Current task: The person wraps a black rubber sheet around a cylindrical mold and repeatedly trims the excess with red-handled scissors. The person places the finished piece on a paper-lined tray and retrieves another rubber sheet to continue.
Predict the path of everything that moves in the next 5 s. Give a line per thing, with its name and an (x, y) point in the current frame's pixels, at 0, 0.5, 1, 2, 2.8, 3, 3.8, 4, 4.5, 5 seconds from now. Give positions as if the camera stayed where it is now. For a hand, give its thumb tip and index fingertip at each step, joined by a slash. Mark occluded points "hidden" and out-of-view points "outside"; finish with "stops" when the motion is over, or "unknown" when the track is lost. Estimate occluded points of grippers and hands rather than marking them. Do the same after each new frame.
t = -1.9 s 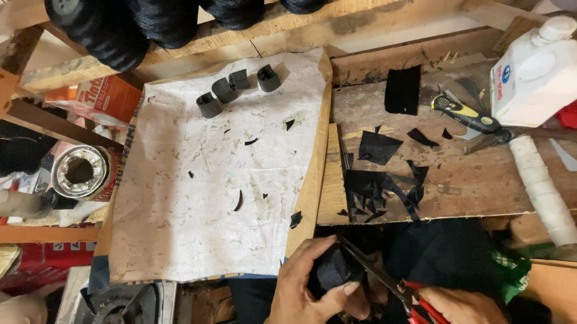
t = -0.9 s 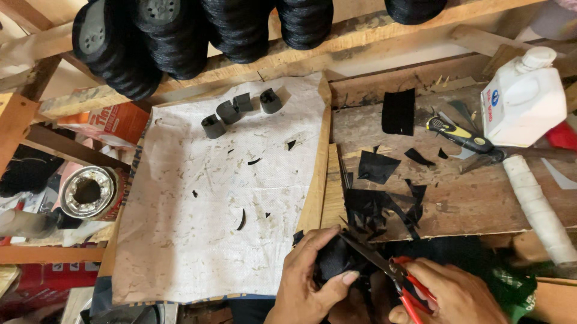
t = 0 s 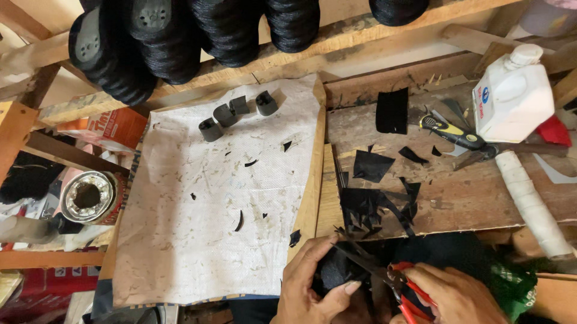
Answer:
red-handled scissors: (393, 278) (397, 283) (400, 288) (400, 291) (399, 287) (401, 289) (401, 293) (403, 295) (401, 295) (397, 293)
black rubber-wrapped mold: (338, 268) (335, 269) (337, 273) (332, 278) (329, 274) (326, 274) (328, 278) (326, 275) (328, 275) (332, 278)
left hand: (350, 286)/(336, 237) (347, 286)/(334, 240) (350, 292)/(336, 243) (323, 277)/(330, 241) (342, 293)/(337, 251) (338, 293)/(334, 250) (334, 298)/(336, 257) (325, 292)/(333, 252) (321, 287)/(331, 251) (310, 272)/(332, 259)
right hand: (403, 315)/(399, 266) (407, 315)/(400, 270) (414, 314)/(403, 275) (413, 317)/(403, 282) (410, 320)/(406, 278) (415, 323)/(407, 283) (419, 316)/(410, 287) (425, 312)/(416, 287) (423, 311)/(411, 288) (415, 314)/(405, 282)

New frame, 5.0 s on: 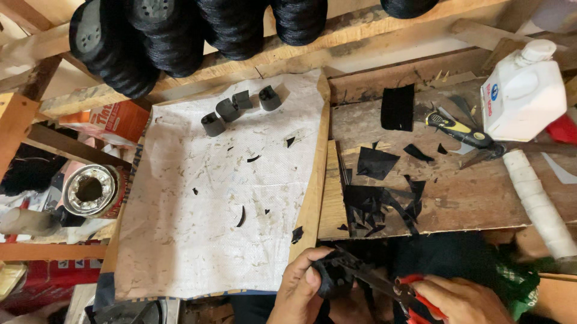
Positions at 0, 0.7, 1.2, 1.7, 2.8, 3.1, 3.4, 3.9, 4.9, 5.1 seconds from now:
red-handled scissors: (399, 292) (397, 288) (411, 288) (399, 291) (406, 289) (398, 294) (397, 296) (396, 298) (411, 268) (419, 236)
black rubber-wrapped mold: (334, 275) (340, 282) (333, 276) (334, 275) (332, 282) (340, 298) (341, 301) (339, 302) (355, 283) (346, 269)
left hand: (312, 269)/(334, 257) (327, 279)/(340, 265) (317, 288)/(337, 250) (307, 268)/(334, 250) (301, 262)/(340, 264) (313, 267)/(350, 280) (318, 262)/(357, 277) (316, 264)/(354, 275) (352, 295)/(354, 265) (342, 274)/(346, 255)
right hand: (417, 312)/(407, 280) (410, 315)/(404, 283) (424, 321)/(415, 280) (423, 315)/(407, 282) (430, 316)/(409, 276) (414, 315)/(410, 282) (423, 314)/(415, 282) (418, 311)/(417, 284) (416, 309)/(416, 269) (420, 274)/(433, 249)

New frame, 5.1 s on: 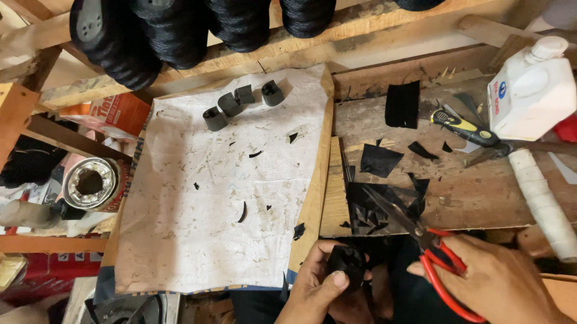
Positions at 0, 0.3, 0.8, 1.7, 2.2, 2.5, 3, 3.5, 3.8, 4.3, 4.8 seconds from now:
red-handled scissors: (422, 235) (420, 202) (417, 196) stops
black rubber-wrapped mold: (347, 266) (351, 275) (354, 276) (371, 295) (375, 310) (377, 301) (375, 305) (371, 306) (375, 298) (377, 291) (370, 288)
left hand: (344, 272)/(348, 252) (369, 302)/(359, 251) (379, 302)/(358, 256) (392, 313)/(373, 266) (388, 320)/(375, 286) outside/(367, 273) (362, 313)/(372, 286) (372, 307)/(367, 294) (382, 323)/(374, 276) (390, 311)/(366, 261) (394, 309)/(366, 264)
right hand: (422, 273)/(435, 248) (441, 231)/(450, 208) (434, 221)/(448, 204) (388, 279)/(370, 259) (408, 302)/(378, 273) (404, 303)/(383, 272) (396, 320)/(384, 277) (391, 315)/(380, 279) (386, 317)/(384, 272) (395, 291)/(384, 267) (391, 282)/(385, 272)

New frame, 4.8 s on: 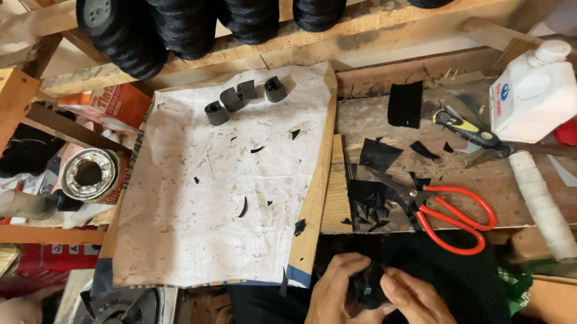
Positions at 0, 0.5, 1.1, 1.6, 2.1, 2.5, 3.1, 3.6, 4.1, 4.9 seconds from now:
left hand: (393, 306)/(365, 261) (380, 314)/(364, 266) (356, 300)/(346, 286) (357, 296)/(355, 277) (352, 296)/(355, 289) (352, 291)/(347, 281) (353, 298)/(346, 287) (354, 302)/(348, 296) (356, 299)/(352, 296) (352, 302)/(349, 300)
right hand: (389, 280)/(383, 270) (380, 300)/(373, 265) (380, 312)/(377, 276) (377, 312)/(375, 276) (378, 314)/(375, 280) (378, 310)/(375, 275) (376, 312)/(374, 274) (376, 315)/(374, 275) stops

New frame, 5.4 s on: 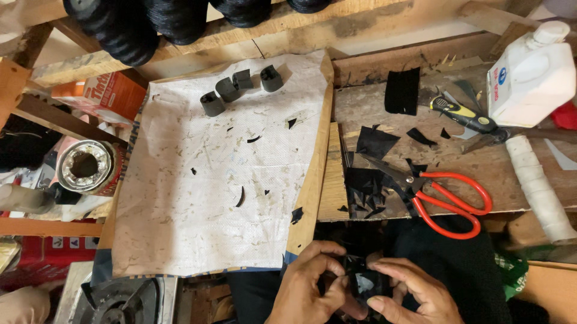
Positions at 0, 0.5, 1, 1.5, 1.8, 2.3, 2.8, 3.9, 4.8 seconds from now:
red-handled scissors: (412, 182) (412, 182) (412, 182) (412, 182) (412, 182) (413, 184) (420, 194) (406, 296) (399, 302)
black rubber-wrapped mold: (365, 280) (380, 272) (370, 273) (368, 277) (357, 277) (352, 279) (338, 277) (344, 284) (341, 289)
left hand: (339, 282)/(338, 276) (383, 319)/(358, 248) (377, 300)/(359, 250) (373, 300)/(365, 252) (366, 298)/(359, 253) (360, 295)/(360, 265) (338, 287)/(350, 263) (334, 297)/(365, 268) (326, 295)/(365, 273)
right hand: (375, 302)/(375, 264) (389, 289)/(392, 262) (388, 285)/(379, 265) (389, 279)/(383, 265) (405, 267)/(400, 257) (444, 217)/(454, 185) (445, 243)/(439, 210) (434, 310)/(423, 283) (431, 313)/(422, 285)

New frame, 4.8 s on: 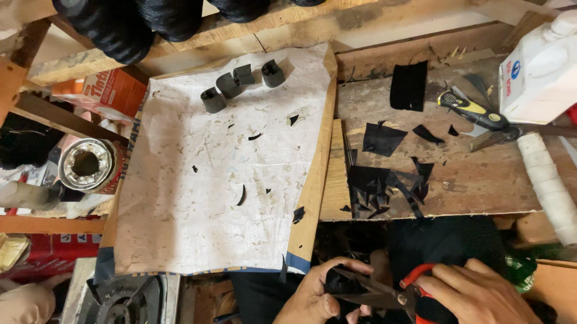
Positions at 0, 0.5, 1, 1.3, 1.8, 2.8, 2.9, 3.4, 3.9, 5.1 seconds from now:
red-handled scissors: (403, 300) (404, 305) (398, 303) (411, 286) (407, 291) (410, 290) (423, 282) (413, 296) (410, 290) (412, 299)
black rubber-wrapped mold: (343, 288) (346, 290) (352, 289) (344, 269) (343, 261) (349, 268) (350, 270) (345, 264) (350, 269) (346, 269)
left hand: (327, 294)/(368, 271) (331, 297)/(370, 272) (357, 308)/(375, 276) (358, 290)/(347, 243) (363, 281)/(346, 240) (369, 285)/(347, 246) (371, 290)/(352, 251) (357, 284)/(344, 241) (368, 290)/(351, 246) (349, 286)/(344, 245)
right hand: (435, 311)/(427, 283) (433, 308)/(426, 292) (422, 315)/(413, 288) (428, 309)/(417, 276) (433, 310)/(432, 278) (421, 315)/(423, 280) (425, 314)/(429, 272) (432, 314)/(422, 283) (429, 315)/(433, 279) (432, 317)/(420, 286)

